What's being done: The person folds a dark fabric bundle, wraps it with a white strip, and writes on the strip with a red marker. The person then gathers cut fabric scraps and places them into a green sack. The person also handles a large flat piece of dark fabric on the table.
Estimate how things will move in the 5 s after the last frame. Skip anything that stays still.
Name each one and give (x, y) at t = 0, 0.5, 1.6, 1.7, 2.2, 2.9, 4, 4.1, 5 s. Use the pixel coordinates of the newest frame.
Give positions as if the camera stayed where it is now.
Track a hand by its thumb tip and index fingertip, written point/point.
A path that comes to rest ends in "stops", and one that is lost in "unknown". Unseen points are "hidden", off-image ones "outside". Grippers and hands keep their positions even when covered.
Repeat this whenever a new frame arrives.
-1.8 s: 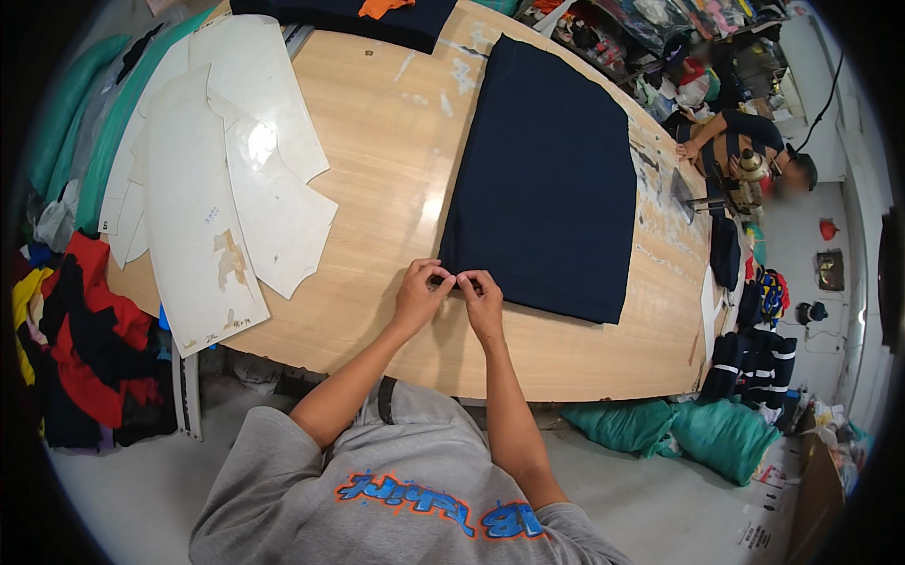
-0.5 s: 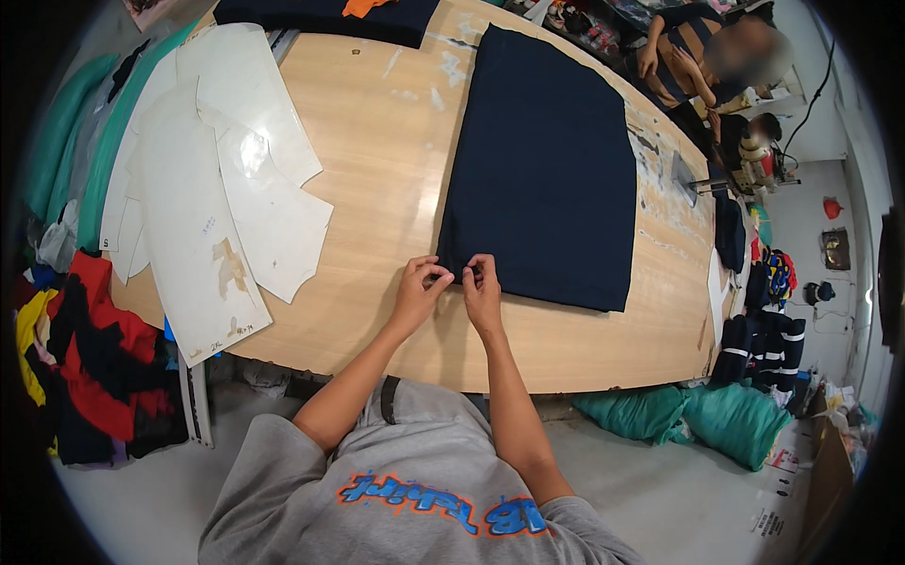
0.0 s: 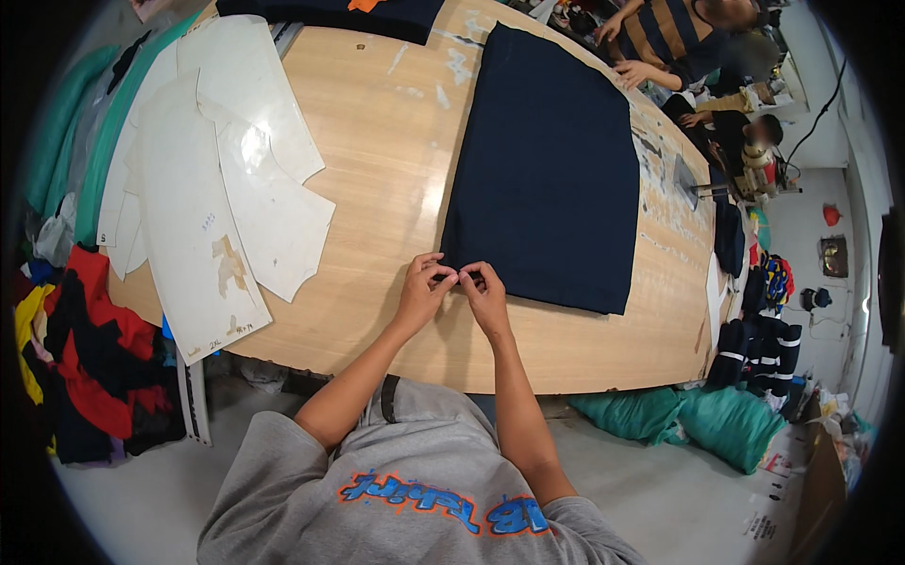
left hand: (455, 278)/(452, 273) (454, 274)/(451, 272) (449, 273)/(446, 271) (448, 272)/(445, 270) (447, 272)/(438, 259) (459, 272)/(455, 266) (450, 270)/(448, 267) stops

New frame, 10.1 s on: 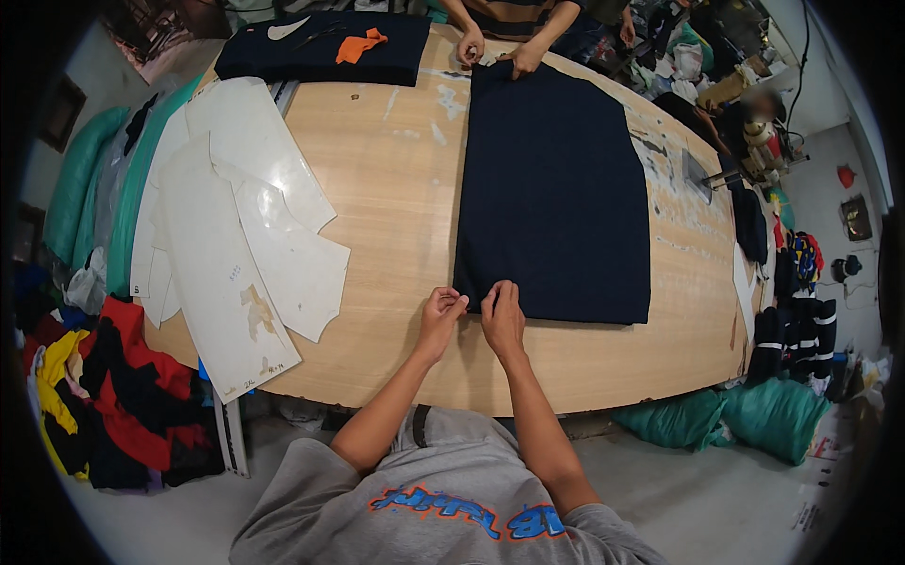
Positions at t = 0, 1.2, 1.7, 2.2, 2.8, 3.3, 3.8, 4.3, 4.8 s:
left hand: (465, 299)/(457, 293) (470, 296)/(463, 291) (471, 298)/(464, 295) (470, 297)/(462, 294) (469, 298)/(462, 294) (476, 304)/(476, 300) (478, 302)/(473, 299) (480, 301)/(477, 300) (443, 294)/(448, 290)
right hand: (491, 292)/(496, 288) (479, 294)/(484, 292) (484, 295)/(487, 295) (479, 299)/(483, 297) (480, 297)/(485, 296) (485, 296)/(487, 297) (488, 294)/(487, 298) (488, 295)/(488, 298) (439, 373)/(440, 368)

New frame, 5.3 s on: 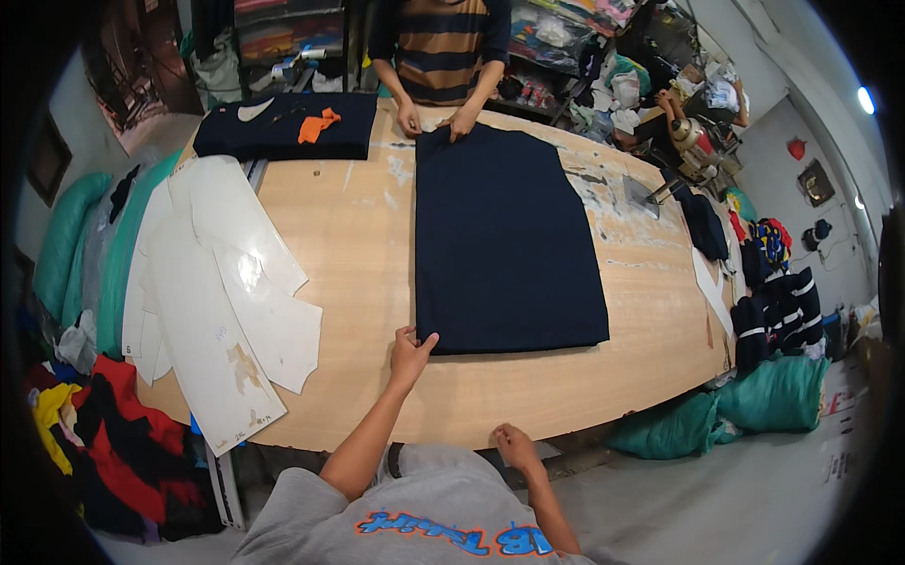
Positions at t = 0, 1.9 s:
left hand: (437, 332)/(414, 331) (374, 401)/(348, 394)
right hand: (498, 432)/(497, 431) (613, 398)/(604, 404)

